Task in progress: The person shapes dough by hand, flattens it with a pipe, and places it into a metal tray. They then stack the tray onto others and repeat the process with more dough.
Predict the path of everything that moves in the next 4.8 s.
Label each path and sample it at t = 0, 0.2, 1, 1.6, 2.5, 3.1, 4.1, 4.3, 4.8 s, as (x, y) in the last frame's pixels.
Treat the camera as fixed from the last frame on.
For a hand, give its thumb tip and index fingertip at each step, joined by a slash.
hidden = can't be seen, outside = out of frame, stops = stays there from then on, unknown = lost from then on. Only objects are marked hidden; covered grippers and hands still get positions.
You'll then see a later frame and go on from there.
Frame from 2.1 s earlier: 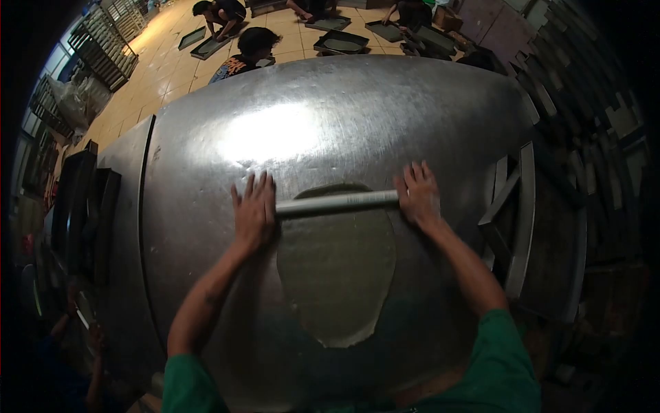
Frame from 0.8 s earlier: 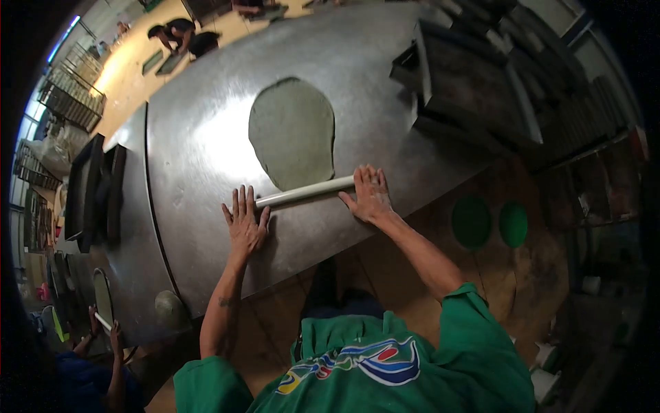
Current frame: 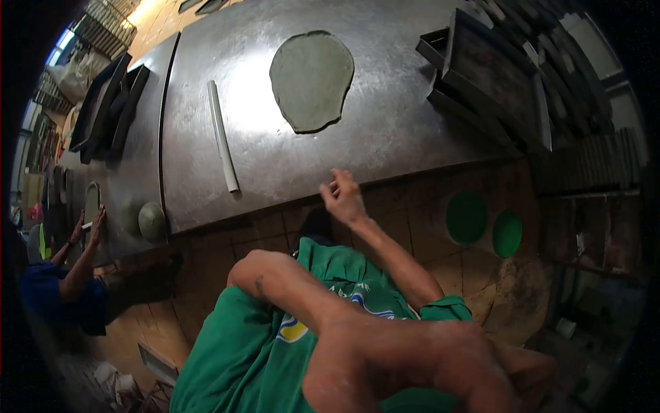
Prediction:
green dough piece: (311, 81) (311, 81) (316, 90) (328, 76) (565, 27) (490, 82) hidden hidden hidden
stained metal tray: hidden hidden hidden hidden hidden hidden (552, 48) (518, 47) (511, 60)
left hand: outside (447, 242)/(498, 297) (312, 35)/(309, 32) (322, 32)/(310, 25) unknown
right hand: (322, 186)/(331, 172) (356, 142)/(364, 134) (319, 42)/(314, 37) (344, 23)/(355, 16) unknown

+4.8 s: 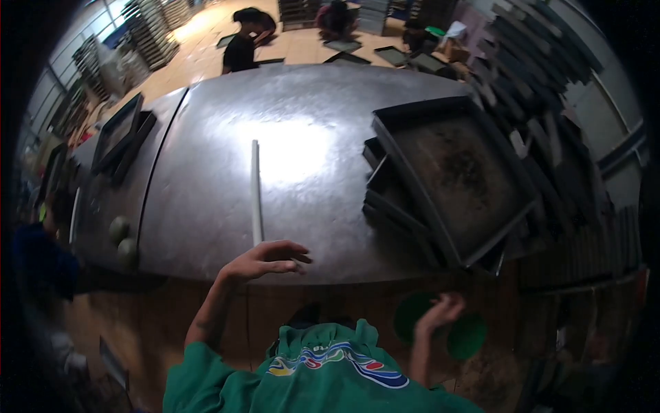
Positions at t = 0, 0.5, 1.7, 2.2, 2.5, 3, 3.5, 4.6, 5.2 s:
green dough piece: (128, 253) (128, 253) (176, 261) (245, 265) (268, 248) (228, 267) (174, 253) (189, 213) (253, 180)
left hand: (294, 266)/(307, 252) (185, 309)/(189, 308) (141, 256)/(156, 250) (215, 248)/(240, 253) (247, 235)/(254, 234) (208, 262)/(216, 255) (144, 255)/(154, 246) (166, 195)/(180, 193) (233, 164)/(247, 165)
right hand: (443, 290)/(447, 288) (400, 208)/(393, 213) (156, 254)/(160, 249) (227, 260)/(240, 250) (263, 247)/(264, 236) (225, 262)/(228, 253) (161, 243)/(166, 236) (191, 196)/(193, 195) (259, 158)/(260, 158)

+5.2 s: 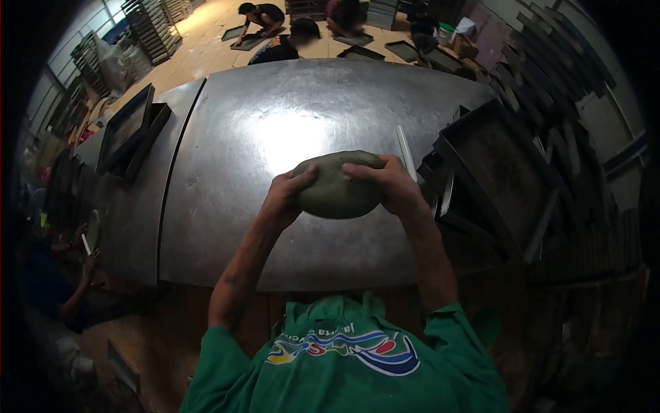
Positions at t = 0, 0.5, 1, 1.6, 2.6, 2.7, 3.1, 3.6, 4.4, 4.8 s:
white rolling pipe: (408, 160) (408, 160) (408, 160) (408, 160) (408, 160) (408, 160) (408, 160) (408, 160) (408, 160) (405, 182)
green dough piece: (337, 186) (316, 182) (313, 186) (312, 180) (313, 184) (314, 183) (315, 178) (316, 178) (319, 184) (315, 185)
left hand: (315, 167)/(322, 168) (281, 164)/(274, 179) (326, 149)/(327, 165) (320, 181)/(312, 157) (297, 194)/(292, 175) (300, 189)/(300, 174) (317, 184)/(306, 168) (310, 181)/(304, 166) (310, 198)/(297, 175) (304, 208)/(279, 179)
right hand: (359, 163)/(347, 162) (361, 161)/(363, 169) (343, 182)/(337, 188) (316, 189)/(313, 167) (325, 189)/(333, 167) (317, 185)/(326, 164) (309, 197)/(305, 170) (312, 184)/(322, 164) (365, 193)/(384, 178) (399, 230)/(408, 224)

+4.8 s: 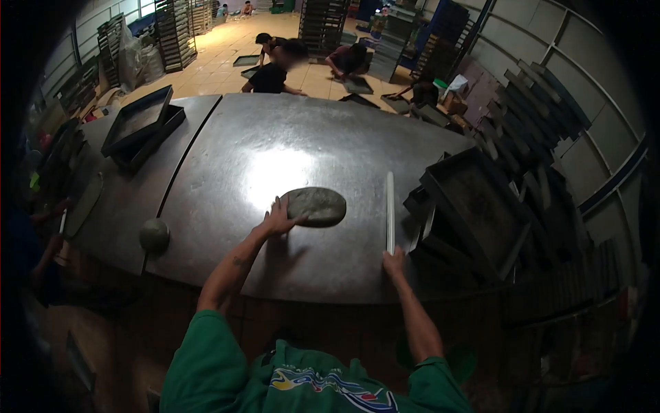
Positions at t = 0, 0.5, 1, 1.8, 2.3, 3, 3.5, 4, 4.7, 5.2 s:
white rolling pipe: (391, 215) (316, 249) (307, 193) (304, 229) (301, 249) (305, 228) (309, 214) (310, 198) (315, 180) (314, 179)
left hand: (304, 223)/(283, 194) (277, 252)/(269, 240) (270, 165)/(263, 160) (272, 215)/(261, 195) (264, 243)/(255, 223) (263, 214)/(258, 204) (269, 193)/(267, 183) (272, 169)/(270, 162) (278, 154)/(274, 149) (275, 156)/(273, 150)
right hand: (384, 254)/(393, 250) (359, 255)/(363, 244) (348, 176)/(355, 176) (330, 212)/(356, 200) (329, 244)/(357, 227) (350, 218)/(356, 208) (353, 200)/(360, 195) (353, 180)/(361, 177) (353, 167)/(364, 167) (352, 167)/(362, 164)

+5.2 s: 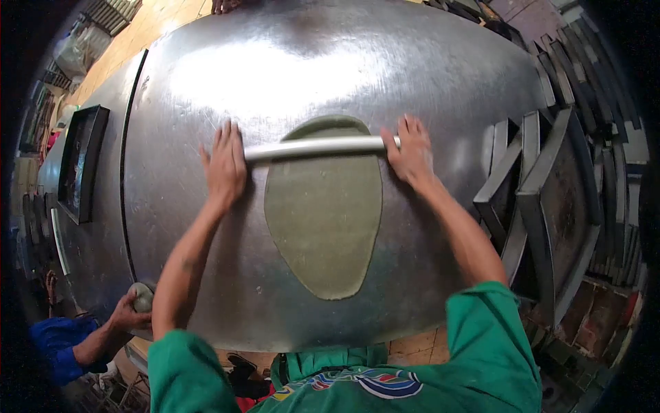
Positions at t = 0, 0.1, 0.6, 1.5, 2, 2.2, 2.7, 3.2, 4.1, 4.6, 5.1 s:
white rolling pipe: (318, 147) (318, 151) (320, 106) (313, 267) (258, 306) (187, 262) (189, 248) stops
green dough piece: (324, 206) (324, 206) (324, 206) (324, 206) (324, 206) (324, 206) (325, 203) (325, 215) (626, 252) (628, 219) (505, 172)
left hand: (237, 140)/(232, 124) (239, 136)/(232, 119) (247, 80)/(239, 65) (263, 257)/(243, 226) (254, 330)/(225, 311) (218, 301)/(198, 283) (308, 124)/(297, 109) (323, 132)/(310, 127) unknown
right hand: (387, 131)/(403, 116) (384, 126)/(400, 109) (379, 71)/(399, 65) (367, 266)/(401, 246) (308, 356)/(318, 341) (308, 372)/(312, 360) (373, 166)/(385, 145) (338, 126)/(336, 119) unknown

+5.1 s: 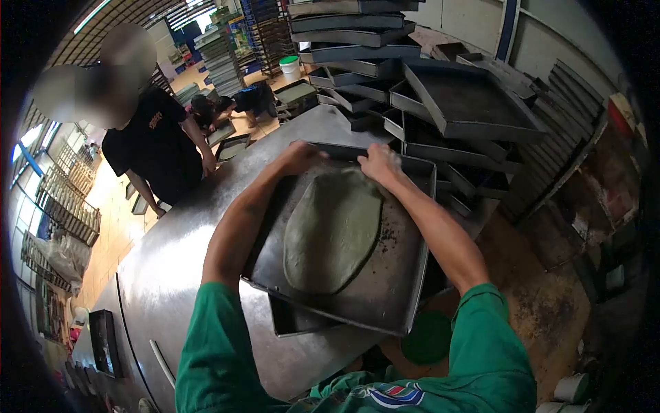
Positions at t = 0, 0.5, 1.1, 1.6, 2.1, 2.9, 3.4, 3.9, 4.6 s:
green dough piece: (332, 229) (230, 174) stops
green dough ball: hidden (148, 411) (148, 411) (148, 411) (148, 411) (148, 411) (148, 411) outside (236, 392)
dark metal tray: (469, 98) (469, 98) (469, 98) (475, 102) (452, 183) (345, 292) (275, 343) stops
left hand: (318, 150)/(309, 148) (224, 320)/(229, 325) (247, 353)/(248, 351) (221, 389)/(222, 387) (358, 321)/(362, 314) (272, 407)/(279, 402) outside outside (212, 401)/(220, 394)
right hand: (362, 151)/(374, 146) (466, 256)/(455, 252) (324, 279)/(320, 278) (447, 138)/(448, 152) (485, 268)/(489, 267) (427, 258)/(428, 254) (141, 405)/(141, 398) outside (222, 374)/(221, 381)

